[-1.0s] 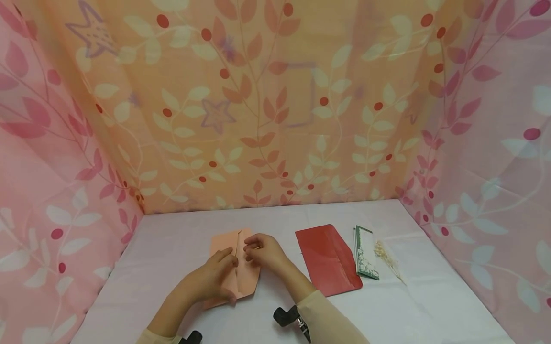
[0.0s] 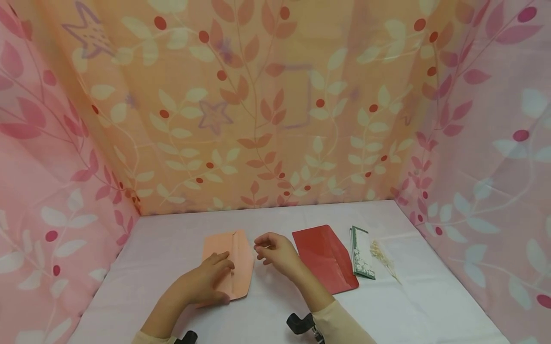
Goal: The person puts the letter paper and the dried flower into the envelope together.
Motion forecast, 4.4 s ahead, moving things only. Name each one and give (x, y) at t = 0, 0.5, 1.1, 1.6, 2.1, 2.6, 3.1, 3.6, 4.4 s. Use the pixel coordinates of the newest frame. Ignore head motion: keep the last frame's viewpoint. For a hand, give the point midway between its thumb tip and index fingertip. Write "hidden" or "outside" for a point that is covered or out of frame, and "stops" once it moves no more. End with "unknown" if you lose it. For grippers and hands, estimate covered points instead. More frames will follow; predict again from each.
left hand: (229, 286) (231, 281) (243, 282) (263, 267) (301, 264) (317, 258) (321, 265) (311, 265) (321, 254)
right hand: (253, 247) (272, 247) (295, 248) (316, 246) (336, 245) (341, 251) (338, 257) (335, 263) (329, 267)

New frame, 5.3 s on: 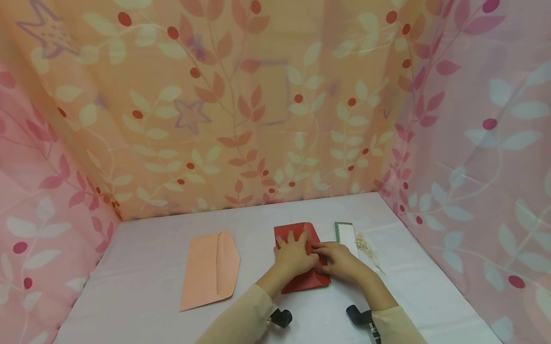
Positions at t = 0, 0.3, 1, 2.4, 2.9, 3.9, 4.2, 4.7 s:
red envelope: (300, 257) (296, 259) (292, 263) (282, 270) stops
folded white letter paper with green border: (346, 239) (346, 239) (346, 239) (344, 245) (339, 245) (331, 241) (329, 241) (318, 245)
left hand: (310, 244) (304, 251) (301, 270) (292, 280) stops
right hand: (314, 262) (310, 264) (306, 267) (350, 260) (350, 255) (342, 248) (338, 247) (329, 241)

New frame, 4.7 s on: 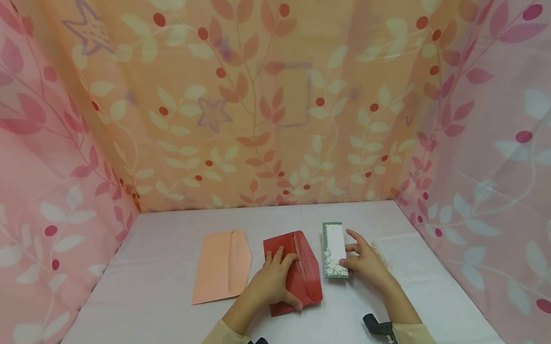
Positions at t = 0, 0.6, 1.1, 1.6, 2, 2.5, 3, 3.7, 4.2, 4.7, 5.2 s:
folded white letter paper with green border: (335, 250) (323, 255) (311, 263) (310, 267) (308, 265) (308, 265) (306, 266) (304, 268) (301, 269) stops
right hand: (343, 247) (327, 256) (316, 264) (313, 267) (314, 260) (313, 261) (311, 260) (307, 259) (302, 260) (300, 261) (295, 264)

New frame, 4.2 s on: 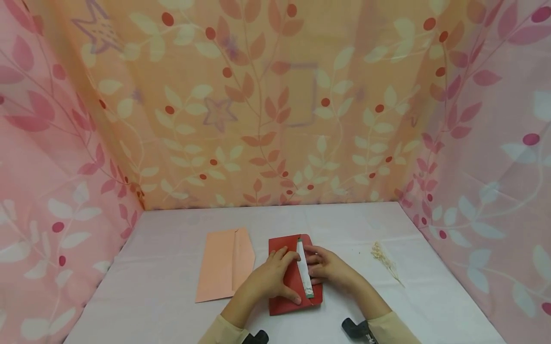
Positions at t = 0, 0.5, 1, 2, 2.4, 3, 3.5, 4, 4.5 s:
right hand: (305, 260) (303, 261) (298, 264) (296, 263) (297, 259) (315, 260) (338, 251) (365, 247) (382, 248)

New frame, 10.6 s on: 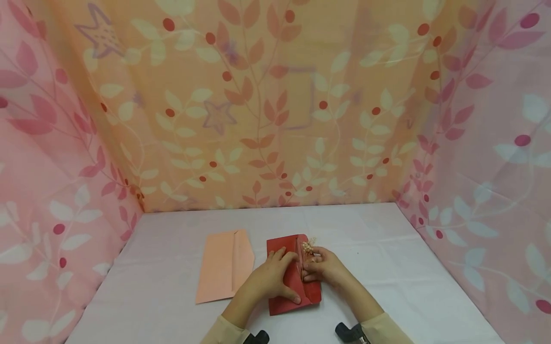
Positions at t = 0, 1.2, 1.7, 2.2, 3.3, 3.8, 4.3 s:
dried flower sprig: (308, 253) (298, 254) (296, 253) hidden hidden hidden hidden
right hand: (303, 259) (293, 272) (292, 270) (289, 271) (289, 269) (291, 269) (292, 263)

